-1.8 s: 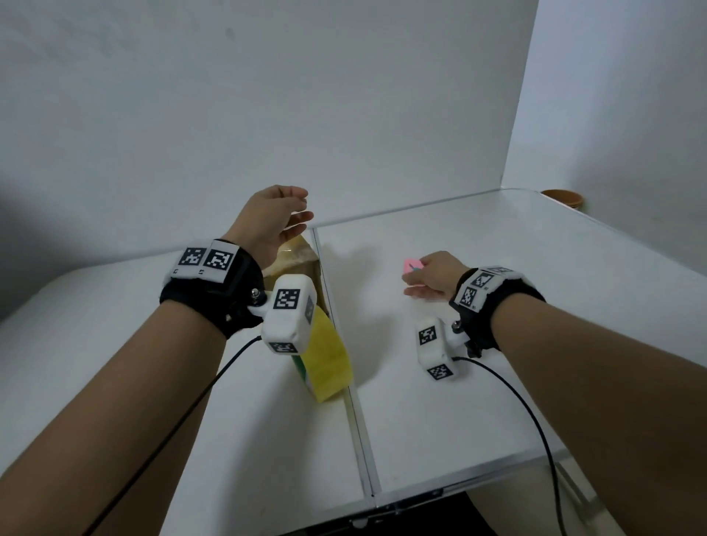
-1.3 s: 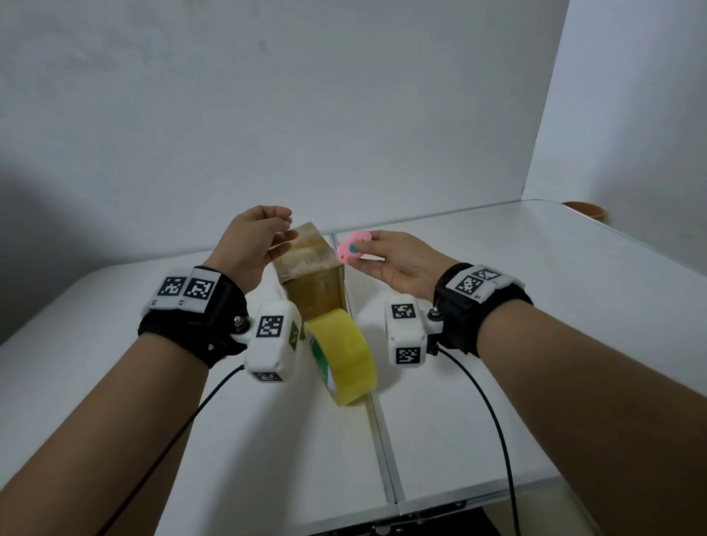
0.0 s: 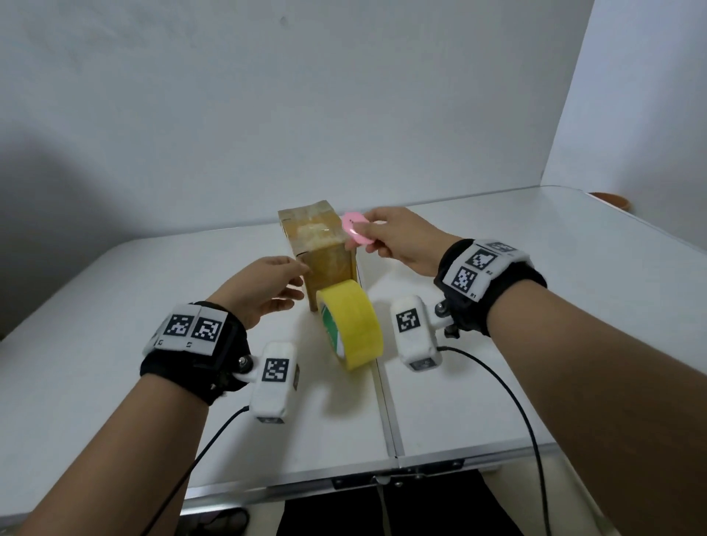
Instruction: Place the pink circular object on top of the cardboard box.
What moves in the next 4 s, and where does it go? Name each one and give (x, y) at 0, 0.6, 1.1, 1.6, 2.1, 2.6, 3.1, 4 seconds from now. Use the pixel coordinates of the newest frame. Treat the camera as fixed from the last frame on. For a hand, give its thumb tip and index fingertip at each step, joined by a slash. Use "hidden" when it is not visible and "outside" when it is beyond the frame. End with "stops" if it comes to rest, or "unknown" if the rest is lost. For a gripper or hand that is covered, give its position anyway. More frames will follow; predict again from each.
pink round cutter: (357, 228) (342, 256) (337, 256) (337, 270) (333, 273) (330, 277) (344, 275) (312, 245)
yellow tape roll: (350, 324) (352, 326) (351, 324) (350, 326) (351, 328) (350, 327) (350, 328) (314, 339)
left hand: (307, 266)/(314, 274) (336, 288)/(331, 296) (334, 285)/(347, 291) (330, 291)/(344, 298) (330, 293)/(343, 302) (331, 292)/(342, 303) (328, 290)/(340, 304) (308, 293)/(323, 294)
right hand: (359, 224)/(354, 226) (340, 255)/(344, 260) (330, 258)/(341, 257) (327, 280)/(337, 276) (319, 280)/(329, 278) (326, 280)/(341, 273) (347, 276)/(358, 275) (310, 241)/(317, 246)

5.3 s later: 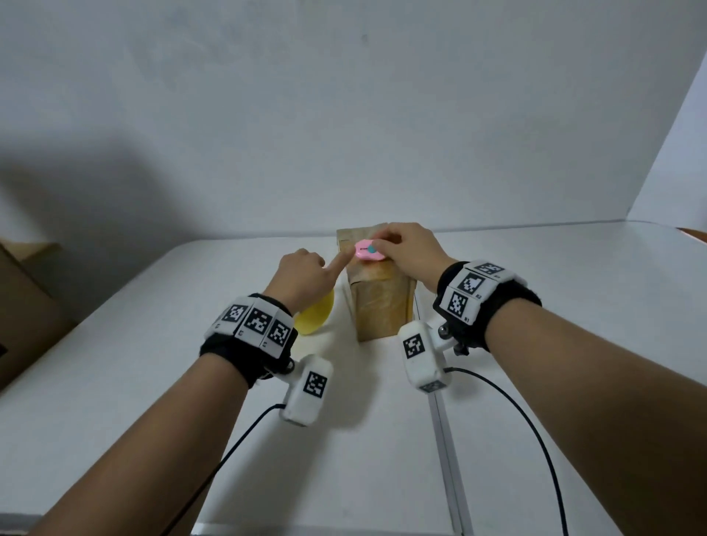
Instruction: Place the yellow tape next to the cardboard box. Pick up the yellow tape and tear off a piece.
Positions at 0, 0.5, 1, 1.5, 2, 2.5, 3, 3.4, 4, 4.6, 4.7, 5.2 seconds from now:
yellow tape roll: (313, 313) (316, 312) (320, 316) (322, 316) (318, 313) (320, 315) (319, 314) (318, 315) (299, 291) (402, 348) (425, 345) (456, 347)
left hand: (336, 249)/(335, 254) (373, 263)/(339, 283) (363, 267)/(337, 287) (363, 268)/(338, 287) (365, 268)/(335, 287) (363, 267)/(334, 287) (363, 268)/(334, 286) (363, 266)/(335, 287) (284, 261)/(293, 253) (405, 302)/(405, 265) (426, 299)/(420, 261) (458, 296)/(450, 270)
right hand: (374, 241)/(371, 239) (385, 300)/(393, 282) (378, 312)/(389, 274) (364, 299)/(383, 276) (392, 323)/(405, 308) (371, 318)/(357, 318) (380, 339)/(363, 340) (401, 333)/(388, 338) (430, 267)/(419, 272) (458, 280)/(443, 283) (458, 273)/(446, 275) (470, 293)/(473, 296)

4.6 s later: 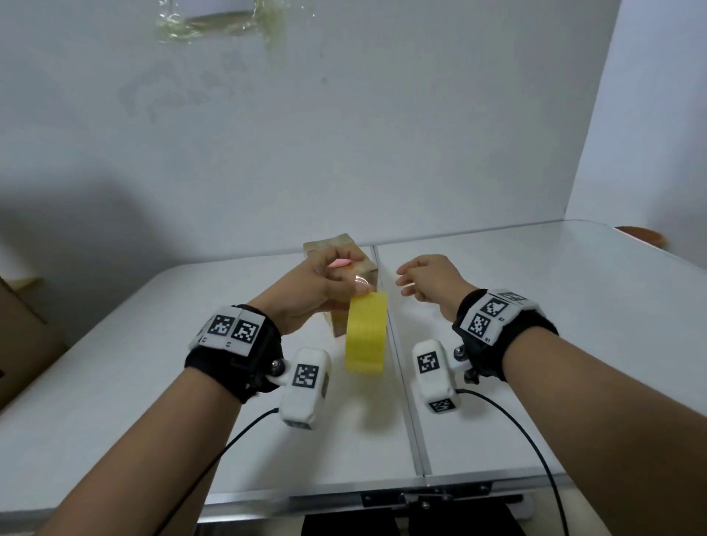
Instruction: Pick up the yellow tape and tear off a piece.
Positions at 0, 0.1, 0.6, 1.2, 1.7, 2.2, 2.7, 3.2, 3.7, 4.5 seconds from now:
yellow tape roll: (367, 332) (391, 328) (429, 328) (423, 334) (427, 337) (426, 337) (426, 339) (426, 338) (425, 336) (432, 347)
left hand: (365, 292)/(365, 263) (383, 288)/(378, 259) (411, 286)/(405, 266) (401, 288)/(391, 274) (400, 288)/(403, 283) (394, 291)/(402, 286) (396, 292)/(402, 283) (400, 284)/(400, 288) (407, 285)/(405, 299) (405, 300)/(397, 298)
right hand: (413, 274)/(400, 277) (411, 268)/(401, 270) (420, 282)/(423, 284) (414, 281)/(417, 284) (414, 282)/(418, 276) (416, 280)/(420, 275) (415, 289)/(407, 281) (414, 285)/(410, 288) (405, 294)/(412, 290) (406, 293)/(407, 302)

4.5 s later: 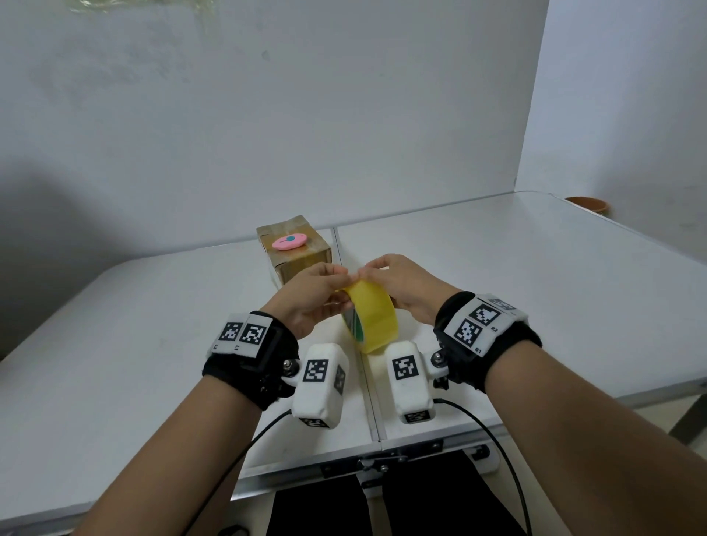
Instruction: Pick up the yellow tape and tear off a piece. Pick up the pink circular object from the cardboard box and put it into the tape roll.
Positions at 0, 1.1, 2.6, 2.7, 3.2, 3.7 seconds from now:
pink round cutter: (289, 241) (289, 241) (299, 215) (319, 202) (419, 235) hidden
yellow tape roll: (370, 316) (402, 256) (414, 244) stops
left hand: (357, 276)/(349, 275) (281, 222)/(288, 213) (245, 225)/(250, 214) (255, 217)/(262, 206) (358, 226)/(367, 217) (371, 234)/(379, 226)
right hand: (358, 270)/(360, 278) (392, 261)/(390, 256) (288, 220)/(295, 218) (311, 205)/(316, 204) (411, 237)/(419, 234) (394, 256)/(410, 252)

